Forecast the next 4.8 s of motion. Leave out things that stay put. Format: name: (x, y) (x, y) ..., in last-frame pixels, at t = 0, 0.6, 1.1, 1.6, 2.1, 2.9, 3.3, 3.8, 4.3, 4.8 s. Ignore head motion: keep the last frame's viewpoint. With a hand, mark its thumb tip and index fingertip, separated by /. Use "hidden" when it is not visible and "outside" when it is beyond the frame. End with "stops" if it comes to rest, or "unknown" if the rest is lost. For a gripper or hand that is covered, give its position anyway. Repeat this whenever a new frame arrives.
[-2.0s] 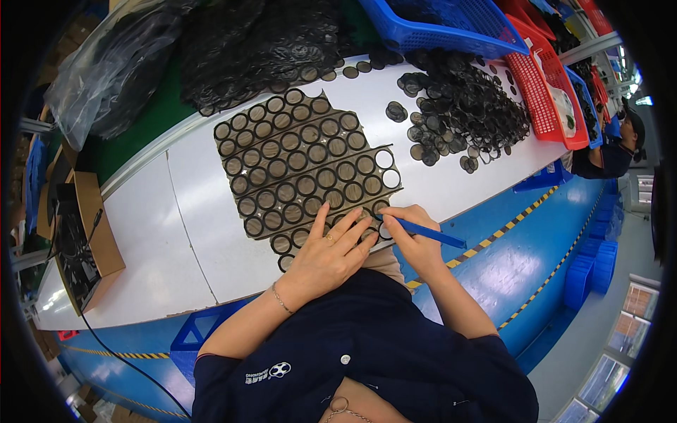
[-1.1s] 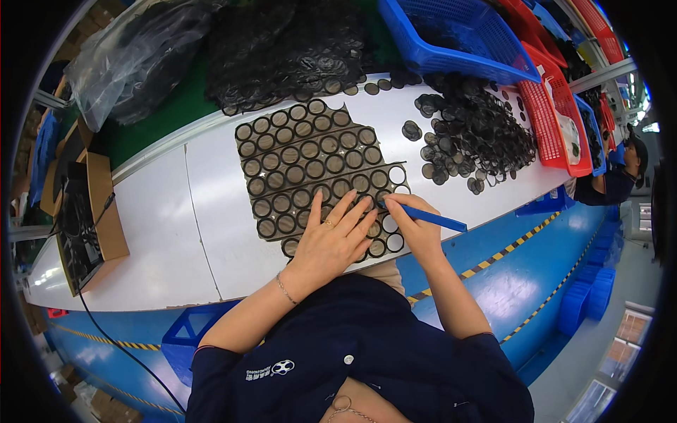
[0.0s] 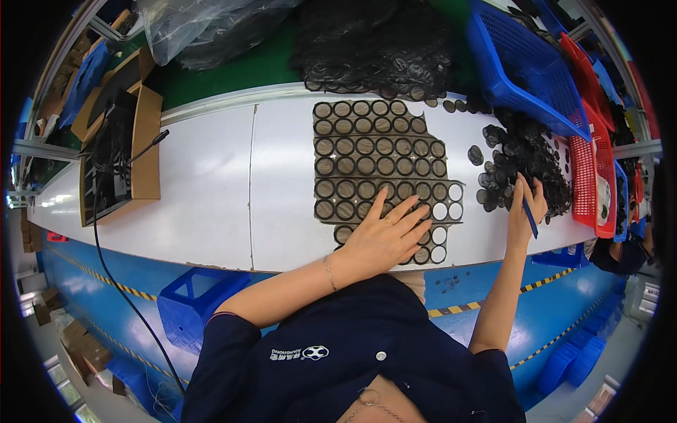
blue hand tool: (528, 214) (561, 203) (492, 209) (467, 224) (516, 212) (470, 194) (466, 172) (434, 187) (453, 145) (450, 144)
left hand: (415, 251)/(427, 225) (406, 227)/(416, 202) (405, 228)/(415, 202) (405, 228)/(416, 203) (404, 221)/(416, 195) (409, 204)/(417, 176) (407, 194)/(413, 164) (407, 194)/(412, 163) (401, 181)/(400, 149) (402, 181)/(399, 149)
right hand: (515, 186)/(517, 178) (554, 176)/(544, 171) (472, 182)/(462, 180) (439, 202)/(435, 196) (498, 175)/(501, 165) (463, 161)/(467, 151) (436, 154)/(430, 150) (433, 155)/(436, 145) (422, 128)/(417, 125) (414, 128)/(411, 128)

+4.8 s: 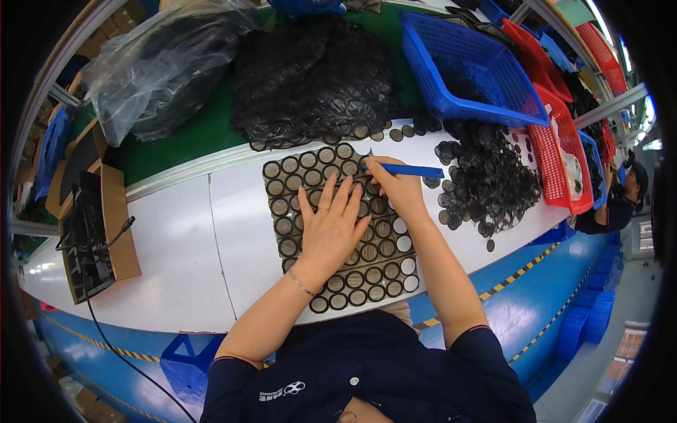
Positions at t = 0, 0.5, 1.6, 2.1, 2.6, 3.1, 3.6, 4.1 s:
blue hand tool: (407, 170) (406, 169) (384, 219) (423, 213) (408, 226) (426, 240) (425, 239) (457, 243)
right hand: (368, 164)/(365, 163) (368, 166)/(367, 162) (373, 190)/(375, 177) (384, 204)/(378, 200) (377, 210)/(377, 199) (388, 230)/(383, 228) (386, 229)/(380, 226) (420, 225)/(416, 218)

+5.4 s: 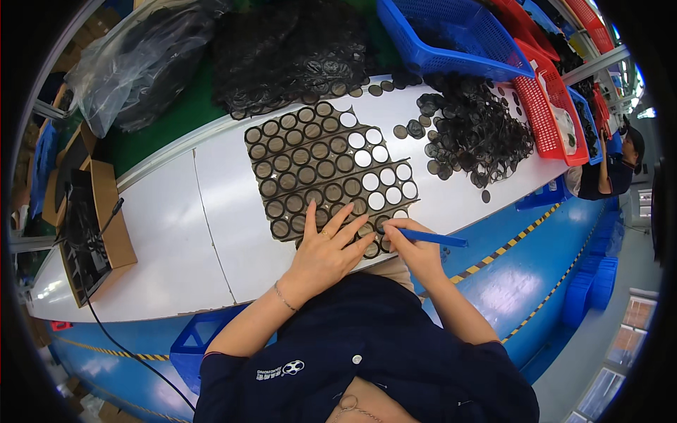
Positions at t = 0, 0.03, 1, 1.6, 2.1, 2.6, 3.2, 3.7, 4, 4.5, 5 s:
blue hand tool: (429, 237) (428, 237) (453, 231) (431, 256) (464, 230) (415, 260) (416, 259) (432, 233) (412, 240) (455, 205) (427, 225)
left hand: (360, 252)/(370, 237) (360, 252)/(370, 238) (360, 260)/(374, 246) (362, 265)/(374, 252) (360, 266)/(374, 253) (345, 277)/(358, 261) stops
right hand: (387, 227)/(383, 224) (387, 228)/(383, 224) (414, 217)/(411, 213) (391, 247)/(387, 242) (439, 201)/(441, 192) (378, 251)/(372, 243) (378, 254)/(372, 247) (396, 219)/(390, 212) (373, 236)/(367, 229) (429, 178)/(431, 165) (403, 200)/(403, 190)

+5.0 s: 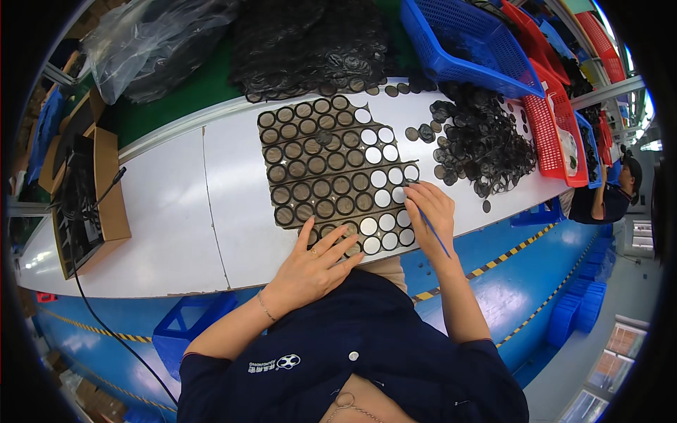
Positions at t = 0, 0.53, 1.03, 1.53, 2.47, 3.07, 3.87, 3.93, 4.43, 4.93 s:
blue hand tool: (431, 227) (432, 212) (413, 216) (440, 200) (388, 217) (403, 166) (417, 166) (462, 154) (446, 173) (448, 188)
right hand: (410, 201)/(411, 191) (396, 196)/(391, 187) (372, 210)/(367, 201) (428, 172)/(432, 160) (369, 187)/(368, 176) (362, 160)/(360, 159) (406, 133)/(407, 128) (439, 130)/(441, 122) (405, 152)/(401, 146) (406, 168)/(401, 164)

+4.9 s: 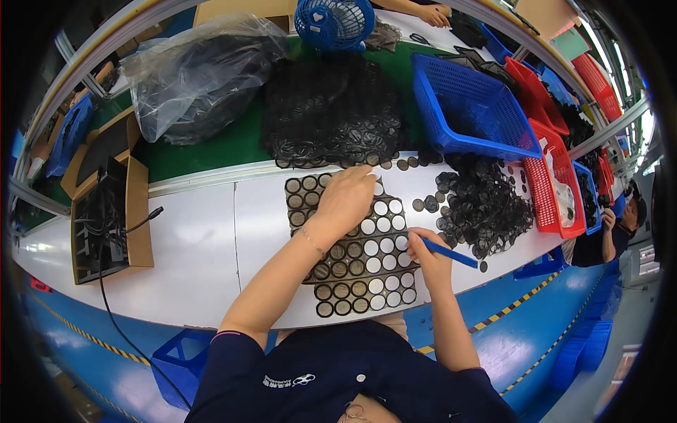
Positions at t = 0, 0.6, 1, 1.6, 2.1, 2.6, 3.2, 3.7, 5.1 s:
blue hand tool: (446, 252) (402, 217) (382, 232) (399, 193) (372, 215) (398, 175) (368, 193) (429, 189) (413, 195)
left hand: (374, 193)/(375, 181) (346, 232)/(348, 206) (347, 231)/(349, 206) (343, 205)/(338, 179) (342, 204)/(337, 179) (343, 204)/(345, 181) (342, 203)/(343, 180) (337, 204)/(334, 179) unknown
right hand: (410, 235)/(406, 231) (367, 210)/(365, 209) (365, 212)/(368, 204) (364, 189)/(362, 189) (373, 188)/(374, 181) (362, 172)/(360, 172) (360, 174)/(363, 169) (392, 179)/(390, 178) (376, 184)/(375, 182)

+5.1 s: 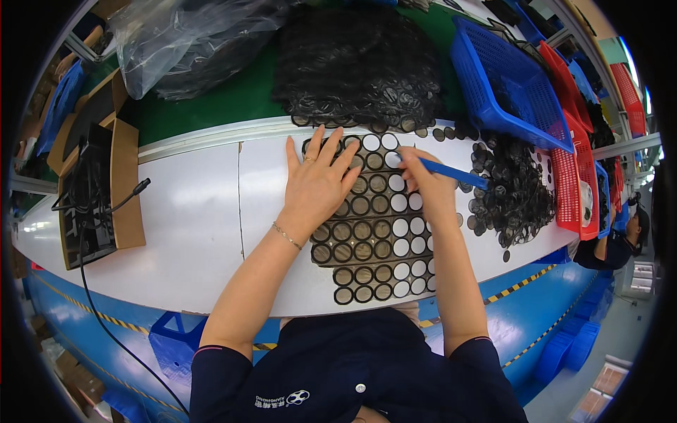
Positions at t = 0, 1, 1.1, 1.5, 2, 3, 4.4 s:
blue hand tool: (449, 171) (387, 193) (433, 183) (428, 198) (423, 194) (424, 217) (394, 270)
right hand: (410, 154)/(407, 151) (380, 164)/(380, 155) (418, 155)/(419, 147) (381, 187)/(380, 184) (380, 185)/(377, 181) (382, 207)/(378, 200) (390, 229)/(392, 217)

